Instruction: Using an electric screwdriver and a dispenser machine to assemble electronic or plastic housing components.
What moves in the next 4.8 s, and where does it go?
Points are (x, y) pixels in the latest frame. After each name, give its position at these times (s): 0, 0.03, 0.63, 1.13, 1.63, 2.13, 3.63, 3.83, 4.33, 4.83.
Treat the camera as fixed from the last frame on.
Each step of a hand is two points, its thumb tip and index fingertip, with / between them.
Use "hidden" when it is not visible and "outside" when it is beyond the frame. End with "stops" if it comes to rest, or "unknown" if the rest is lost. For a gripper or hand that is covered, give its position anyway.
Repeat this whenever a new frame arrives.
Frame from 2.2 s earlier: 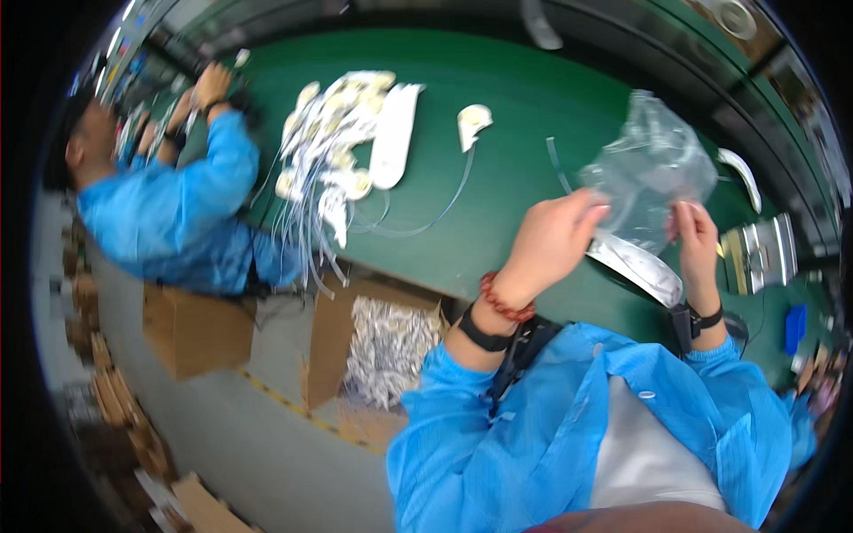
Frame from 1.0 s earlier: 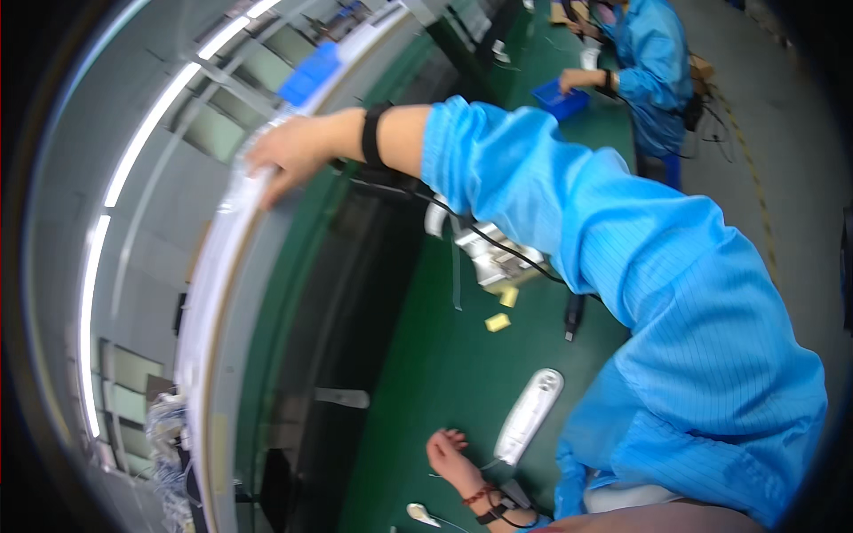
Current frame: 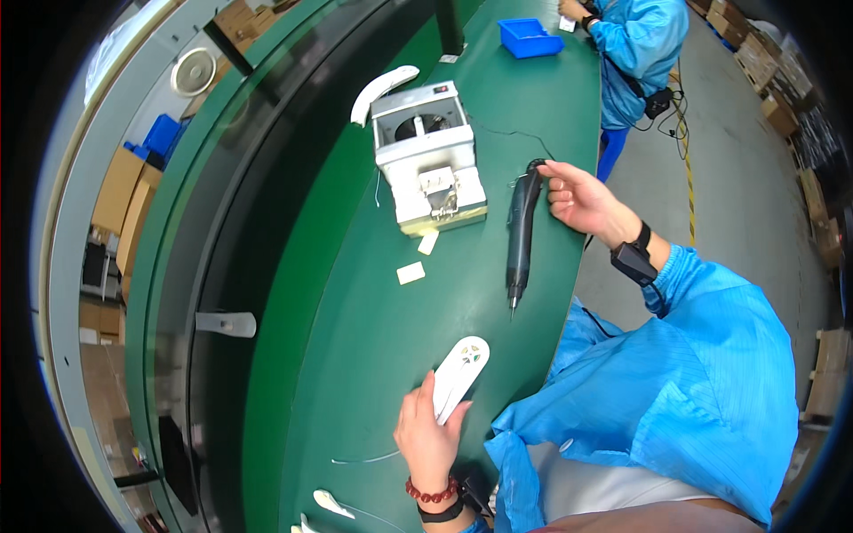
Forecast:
black electric screwdriver: (521, 233) (521, 233) (534, 305) (521, 326) (582, 99) (426, 101) (515, 169) (556, 234) (584, 263) (579, 265)
white plastic housing with wire: (456, 377) (455, 376) (456, 390) (456, 390) (456, 390) (456, 390) (467, 359) (456, 372) stops
white plastic housing with wire: (227, 324) (227, 324) (235, 297) (226, 329) (264, 468) (410, 353) (405, 371) stops
left hand: (464, 410)/(431, 376) (460, 411)/(429, 377) (258, 290)/(236, 282) (241, 338)/(231, 330) (287, 442)/(249, 420) (413, 367)/(390, 336) (489, 383)/(438, 359) stops
right hand: (553, 163)/(547, 171) (551, 160)/(546, 168) (542, 338)/(508, 293) (513, 353)/(500, 324) (546, 101)/(541, 113) (406, 145)/(424, 136) (440, 241)/(430, 230) (463, 345)/(455, 318) (508, 373)/(478, 328) (501, 373)/(479, 328)

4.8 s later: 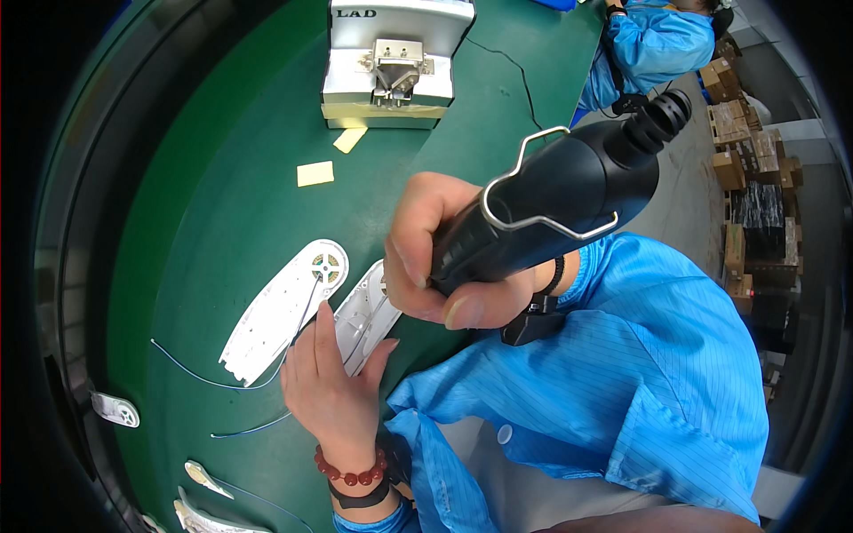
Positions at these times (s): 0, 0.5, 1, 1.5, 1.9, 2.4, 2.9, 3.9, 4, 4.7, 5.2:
black electric screwdriver: (546, 207) (563, 250) (543, 206) (387, 135) (382, 157) outside outside (568, 38) (588, 72) (314, 265) (264, 318)
white plastic housing with wire: (363, 317) (363, 318) (369, 327) hidden (181, 102) (208, 37) stops
white plastic housing with wire: (283, 312) (283, 312) (283, 312) (283, 312) (283, 312) (343, 309) (346, 306) (341, 323) (342, 327) (321, 367) (304, 384)
right hand: (454, 334)/(416, 254) (470, 369)/(440, 292) (478, 325)/(431, 269) (347, 186)/(344, 199) (349, 248)/(369, 245) outside outside (409, 65)/(400, 49) (409, 138)/(392, 97) (245, 377)/(248, 312) (226, 401)/(225, 347)

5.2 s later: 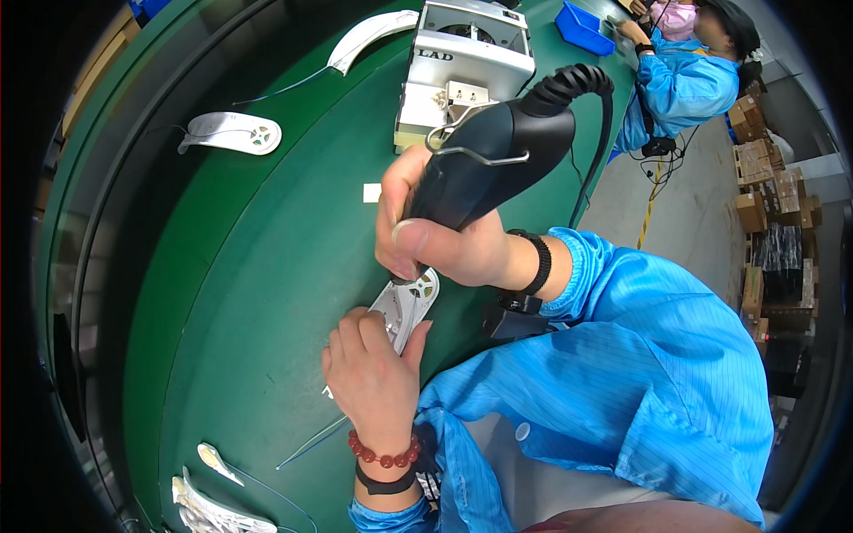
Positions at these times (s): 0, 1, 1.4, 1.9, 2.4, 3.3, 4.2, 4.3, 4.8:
black electric screwdriver: (469, 173) (382, 213) (522, 42) (496, 42) (479, 39) (508, 278) (489, 266) (486, 268) (506, 267)
white plastic housing with wire: (395, 317) (356, 354) (361, 342) (358, 342) (359, 340) (359, 342) (360, 342) (361, 341) (355, 346)
left hand: (419, 327)/(377, 321) (380, 360)/(341, 358) (381, 357)/(343, 351) (384, 357)/(341, 352) (380, 357)/(341, 352) (386, 358)/(349, 360) (382, 359)/(351, 363) (388, 359)/(351, 361) (386, 365)/(349, 352)
right hand: (395, 244)/(396, 211) (305, 287)/(326, 261) (435, 43)/(450, 52) (414, 49)/(430, 66) (399, 49)/(416, 72) (413, 366)/(409, 330) (402, 344)/(395, 310) (401, 344)/(394, 311) (428, 347)/(407, 293)

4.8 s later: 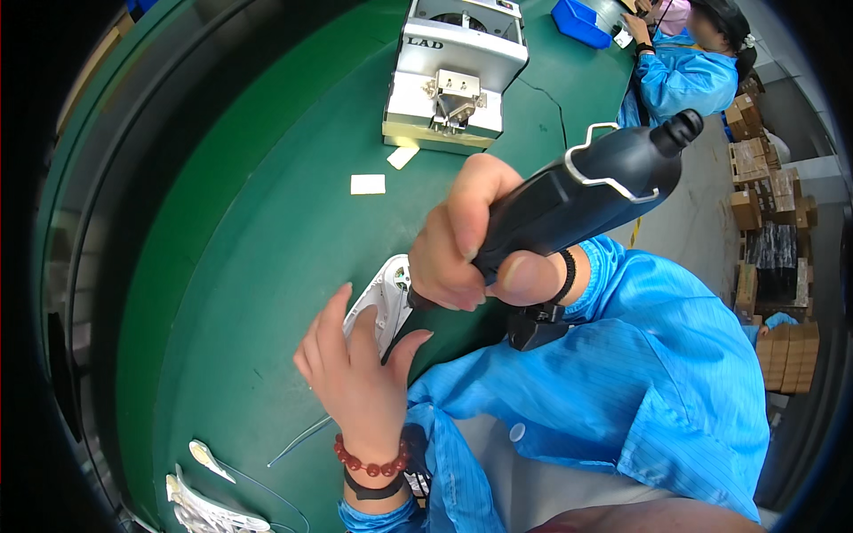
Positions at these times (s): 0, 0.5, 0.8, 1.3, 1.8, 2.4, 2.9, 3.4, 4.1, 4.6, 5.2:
black electric screwdriver: (566, 207) (578, 222) (566, 215) (582, 167) (561, 196) (536, 196) (532, 238) (666, 79) (549, 16) (551, 18) (520, 29)
left hand: (407, 330)/(370, 315) (399, 338)/(390, 325) (402, 336)/(393, 324) (415, 343)/(399, 345) (421, 332)/(364, 295) (404, 326)/(347, 287) (390, 334)/(353, 295) (401, 334)/(348, 298) stops
right hand: (488, 286)/(466, 232) (533, 309)/(484, 247) (556, 306)/(468, 253) (598, 227)/(487, 215) (493, 284)/(459, 242) (442, 278)/(434, 225) (425, 327)/(429, 262) (604, 72)/(576, 59) (476, 14)/(485, 13) (475, 16)/(485, 20) (452, 34)/(462, 57)

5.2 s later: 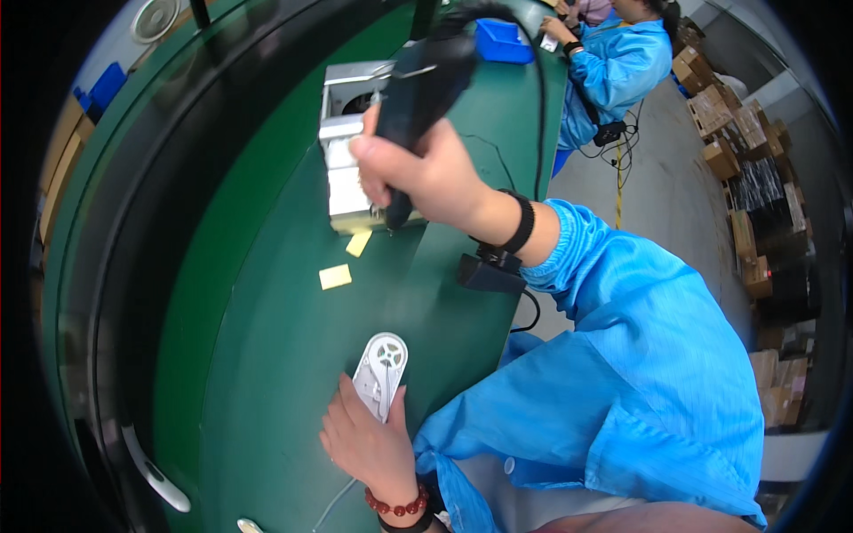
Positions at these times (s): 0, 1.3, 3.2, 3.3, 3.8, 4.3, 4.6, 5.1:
black electric screwdriver: (416, 113) (472, 368) (730, 418) (703, 386) (799, 418) hidden hidden (574, 367)
white plastic housing with wire: (376, 381) (369, 394) (181, 307) (189, 283) (303, 80) stops
left hand: (397, 395)/(341, 377) (400, 394)/(351, 380) (209, 320)/(167, 291) (200, 295)/(163, 268) outside unknown
right hand: (353, 147)/(372, 160) (390, 449)/(369, 407) (821, 372)/(807, 395) (786, 377)/(784, 392) unknown

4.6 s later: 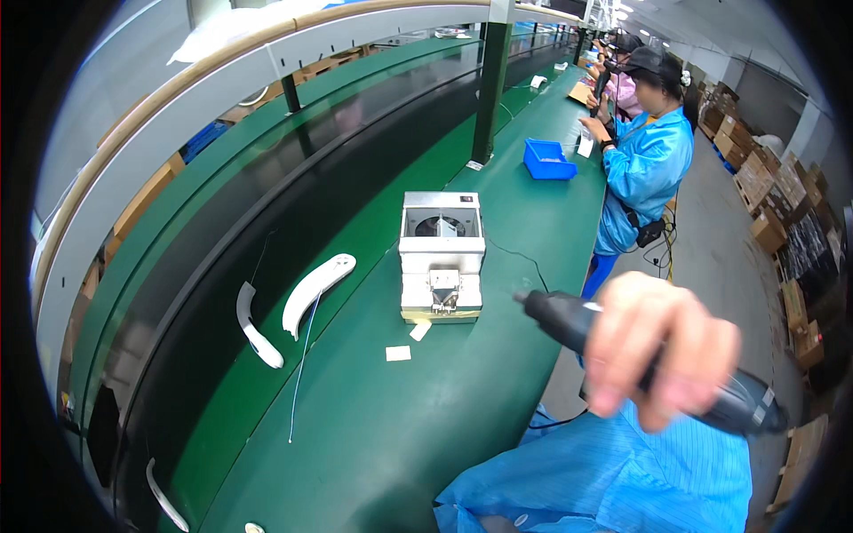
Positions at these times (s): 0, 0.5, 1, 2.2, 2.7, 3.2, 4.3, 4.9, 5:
black electric screwdriver: (646, 360) (541, 383) (601, 312) (487, 225) (484, 217) (487, 266) (470, 356) stops
white plastic housing with wire: (253, 330) (253, 330) (251, 338) (432, 437) (430, 425) (431, 419) (419, 432) stops
left hand: (183, 505)/(177, 490) (244, 334)/(226, 315) (249, 355)/(240, 330) (415, 444)/(404, 434) (418, 441)/(405, 427) (444, 442)/(404, 413) (444, 442)/(402, 421) stops
right hand: (646, 433)/(687, 409) (491, 413)/(492, 394) (535, 345)/(542, 323) (433, 247)/(440, 243) (435, 241)/(441, 246) (441, 302)/(445, 289) (411, 403)/(414, 381) stops

